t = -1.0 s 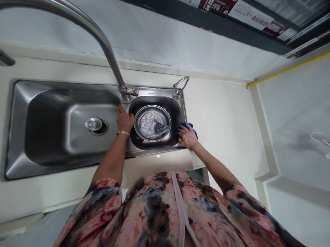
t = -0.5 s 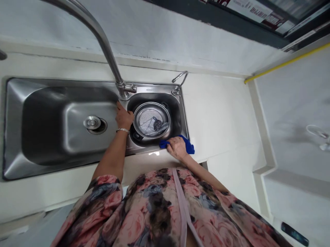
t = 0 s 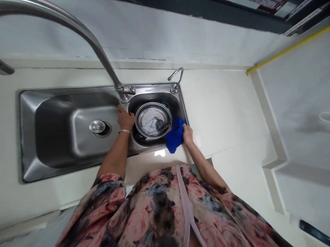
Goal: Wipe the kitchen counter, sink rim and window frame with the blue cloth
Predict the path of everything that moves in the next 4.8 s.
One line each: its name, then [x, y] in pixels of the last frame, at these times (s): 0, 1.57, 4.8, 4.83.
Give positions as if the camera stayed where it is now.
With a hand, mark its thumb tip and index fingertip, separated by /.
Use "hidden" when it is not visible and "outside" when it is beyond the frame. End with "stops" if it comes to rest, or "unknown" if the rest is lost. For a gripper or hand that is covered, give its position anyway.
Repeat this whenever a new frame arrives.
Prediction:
blue cloth: [175, 135] hidden [10, 93] [10, 92]
right hand: [187, 120]/[180, 126] [193, 132]/[196, 126] [194, 134]/[198, 127] [194, 134]/[198, 127]

